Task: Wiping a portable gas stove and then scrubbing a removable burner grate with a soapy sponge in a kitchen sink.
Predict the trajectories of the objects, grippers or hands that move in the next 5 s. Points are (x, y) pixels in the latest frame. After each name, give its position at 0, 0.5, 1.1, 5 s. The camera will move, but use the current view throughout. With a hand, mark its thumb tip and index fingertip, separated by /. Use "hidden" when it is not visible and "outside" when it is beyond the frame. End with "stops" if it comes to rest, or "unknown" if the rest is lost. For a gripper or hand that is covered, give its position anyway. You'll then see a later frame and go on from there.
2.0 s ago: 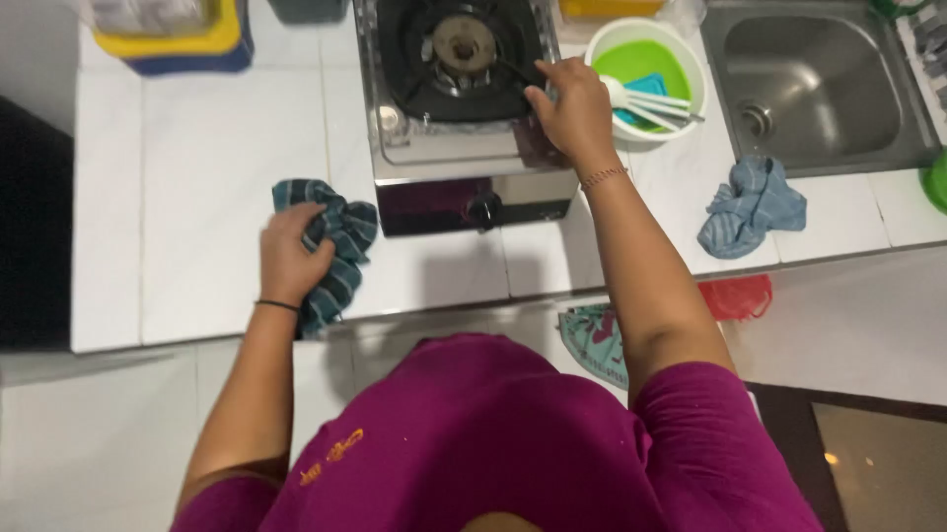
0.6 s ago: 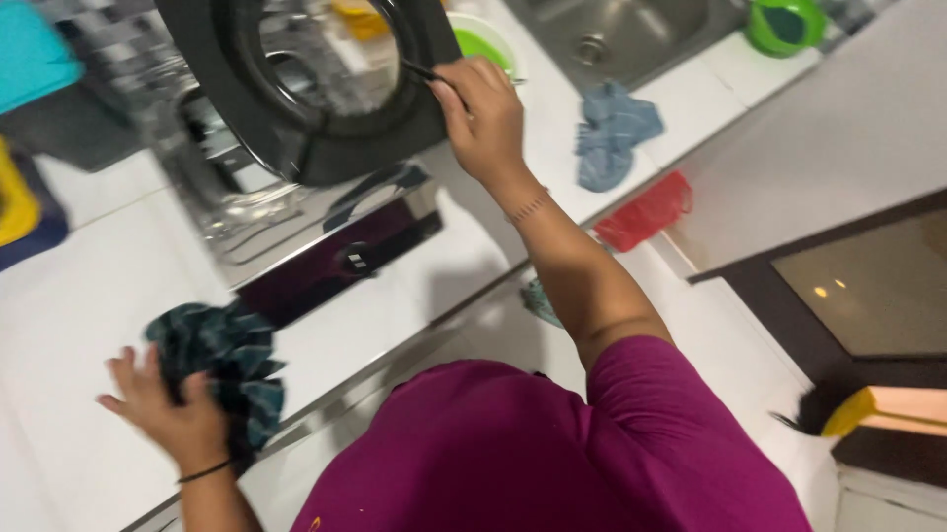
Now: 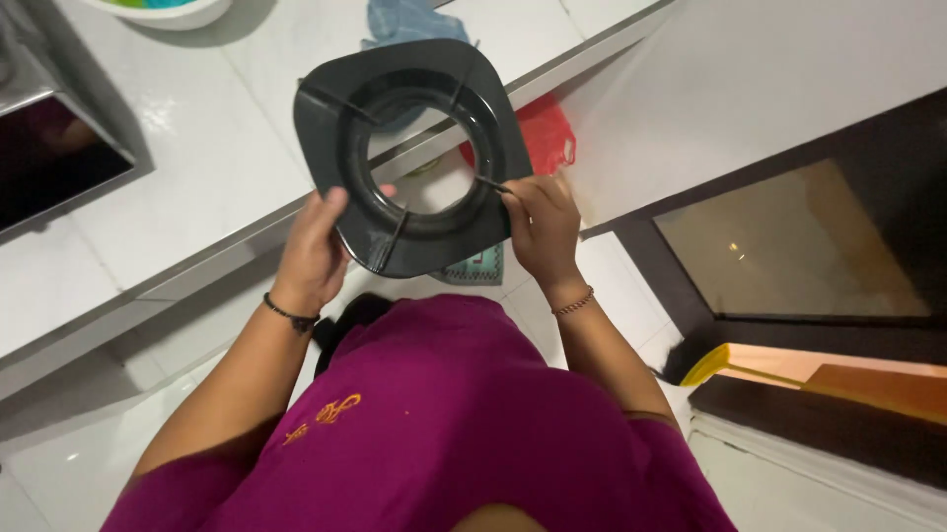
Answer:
black burner grate: (414, 158) (399, 130) (396, 55) (377, 46)
light blue checked cloth: (407, 37) (407, 37) (308, 190) (222, 174)
left hand: (333, 184)/(368, 168) (351, 161)/(364, 129) (349, 94)/(357, 67) (351, 66)/(355, 65)
right hand: (505, 192)/(503, 190) (564, 196)/(568, 170) (409, 214)/(404, 180) outside

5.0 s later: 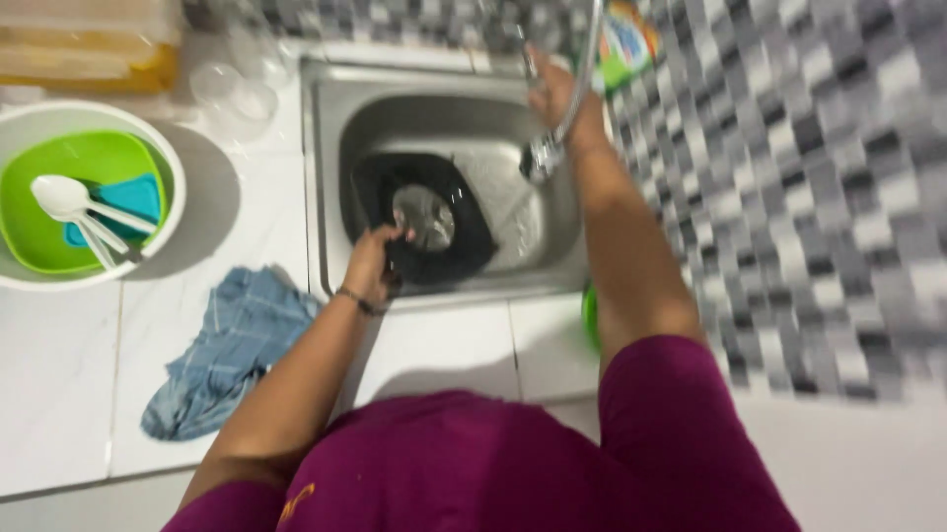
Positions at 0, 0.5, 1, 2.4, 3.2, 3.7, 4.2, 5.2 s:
black burner grate: (422, 219) (415, 217) (396, 225) (395, 208) (404, 223) (397, 221) (385, 225) (409, 210)
green and yellow sponge: (637, 275) (637, 275) (637, 275) (637, 275) (637, 195) (450, 255) (411, 279) (411, 262)
left hand: (394, 231)/(398, 228) (379, 243)/(385, 239) (354, 260)/(363, 231) (359, 250)/(363, 218) (371, 256)/(377, 229) (359, 242)/(374, 222) (349, 263)/(361, 235) (385, 271)/(373, 240)

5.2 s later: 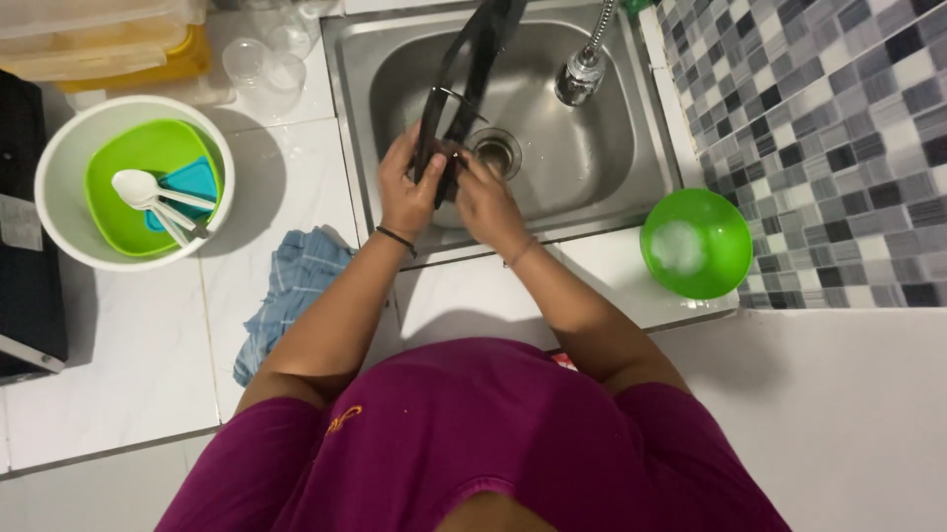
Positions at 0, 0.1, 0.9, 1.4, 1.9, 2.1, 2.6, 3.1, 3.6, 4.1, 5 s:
black burner grate: (462, 89) (457, 94) (400, 94) (396, 95) (404, 93) (420, 104) (444, 97) (433, 90) (433, 90) (441, 95) (445, 83)
green and yellow sponge: (462, 160) (479, 142) (449, 150) (452, 157) (528, 130) (513, 125) (500, 154) (501, 134) (480, 160) (508, 136) (488, 159)
left hand: (440, 154)/(426, 127) (437, 153)/(426, 131) (358, 127)/(376, 108) (352, 125)/(372, 105) (351, 119)/(376, 102) (366, 112)/(392, 103) (402, 99)/(440, 104) (407, 119)/(423, 106) (398, 119)/(421, 111) (408, 117)/(429, 113) (396, 100)/(421, 102)
right hand: (463, 185)/(456, 165) (470, 180)/(468, 162) (471, 183)/(454, 147) (467, 190)/(444, 159) (535, 155)/(519, 122) (511, 141)/(520, 106) (491, 155)/(498, 145) (507, 163)/(492, 131) (493, 175)/(468, 153) (513, 167)/(491, 135) (495, 187)/(479, 148)

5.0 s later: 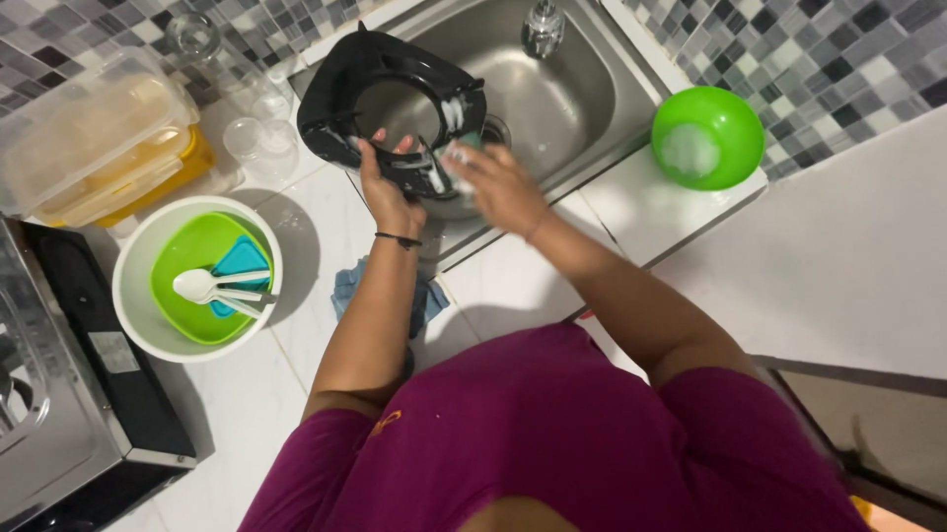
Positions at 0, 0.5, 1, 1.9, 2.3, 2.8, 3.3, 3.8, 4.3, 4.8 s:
black burner grate: (394, 112) (395, 108) (402, 116) (422, 97) (425, 107) (418, 106) (412, 106) (423, 114) (422, 115) (407, 116)
green and yellow sponge: (456, 161) (461, 132) (528, 106) (478, 164) (479, 149) (481, 137) (471, 156) (484, 140) (475, 170) (471, 158)
left hand: (357, 147)/(381, 139) (367, 142)/(388, 130) (356, 131)/(383, 125) (408, 135)/(422, 133) (391, 135)/(410, 139) (378, 147)/(409, 152) (373, 160)/(395, 155) (383, 157)/(413, 157) (389, 155)/(420, 156) (376, 158)/(405, 155)
right hand: (477, 183)/(446, 156) (471, 162)/(450, 136) (532, 117)/(523, 88) (479, 167)/(486, 146) (491, 173)/(473, 146) (493, 173)/(471, 138) (494, 182)/(464, 158) (498, 174)/(474, 147) (477, 192)/(458, 169) (490, 185)/(461, 159)

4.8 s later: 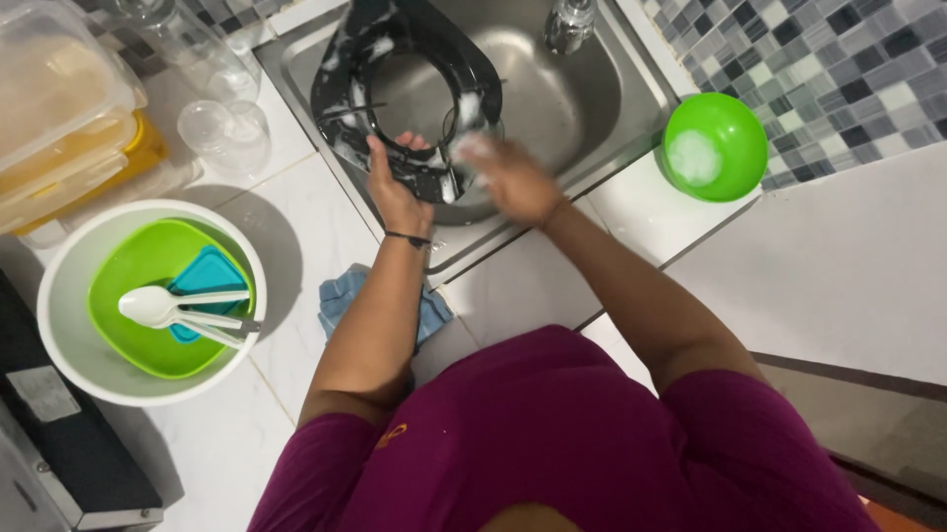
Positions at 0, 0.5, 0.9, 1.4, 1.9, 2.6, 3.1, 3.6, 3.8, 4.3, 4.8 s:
black burner grate: (405, 99) (410, 101) (402, 107) (421, 122) (421, 83) (420, 96) (407, 95) (400, 104) (393, 104) (382, 104) (390, 97)
green and yellow sponge: (471, 149) (479, 132) (527, 98) (496, 132) (469, 138) (482, 125) (459, 165) (493, 127) (472, 152) (450, 177) (482, 138)
left hand: (370, 141)/(399, 140) (366, 148)/(399, 146) (359, 144)/(390, 147) (375, 142)/(400, 145) (421, 156)/(430, 129) (377, 135)/(409, 135) (363, 137)/(396, 136) (348, 145)/(386, 138) (350, 144)/(389, 139) (353, 141)/(380, 138) (342, 148)/(387, 140)
right hand: (488, 179)/(461, 149) (494, 170)/(472, 136) (527, 128)/(526, 84) (489, 149)/(490, 131) (459, 147)/(463, 134) (488, 162)/(472, 127) (469, 183)/(448, 154) (502, 168)/(481, 127) (488, 182)/(465, 143) (464, 204)/(445, 196) (489, 169)/(463, 145)

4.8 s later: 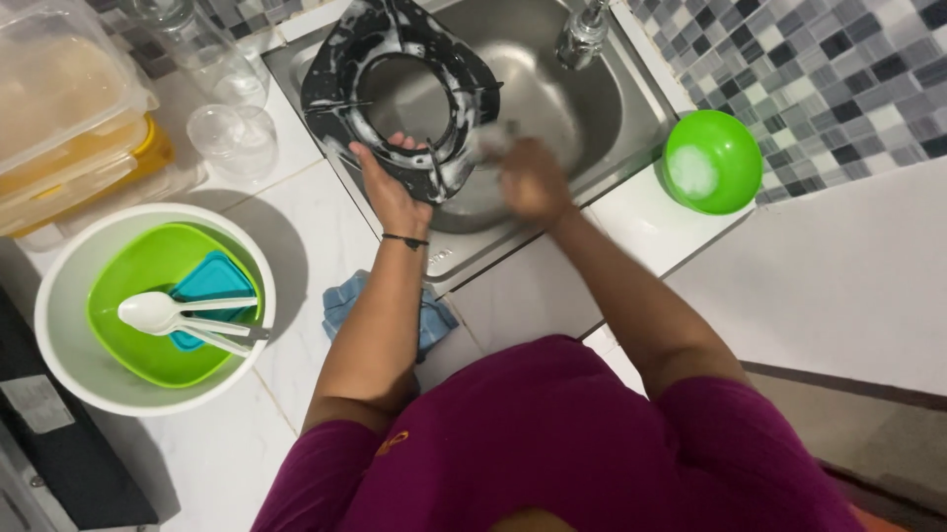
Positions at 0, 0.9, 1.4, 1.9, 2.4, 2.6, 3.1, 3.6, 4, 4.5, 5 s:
black burner grate: (401, 99) (417, 96) (432, 102) (423, 99) (427, 97) (422, 97) (416, 91) (402, 99) (399, 102) (411, 104) (424, 132)
green and yellow sponge: (491, 143) (463, 166) (482, 134) (474, 145) (471, 155) (492, 126) (463, 169) (481, 153) (478, 136) (537, 103) (496, 150)
left hand: (351, 147)/(395, 141) (369, 139)/(410, 137) (378, 138)/(420, 139) (375, 136)/(415, 135) (381, 134)/(411, 133) (374, 135)/(410, 136) (367, 136)/(401, 133) (348, 146)/(378, 135) (348, 148)/(391, 144) (349, 141)/(385, 137) (365, 138)/(395, 139)
right hand: (496, 174)/(472, 149) (482, 182)/(459, 154) (490, 161)/(470, 129) (493, 174)/(469, 144) (484, 184)/(467, 150) (500, 167)/(478, 138) (479, 194)/(457, 159) (496, 185)/(470, 154) (484, 179)/(462, 143) (522, 152)/(518, 108) (490, 164)/(493, 146)

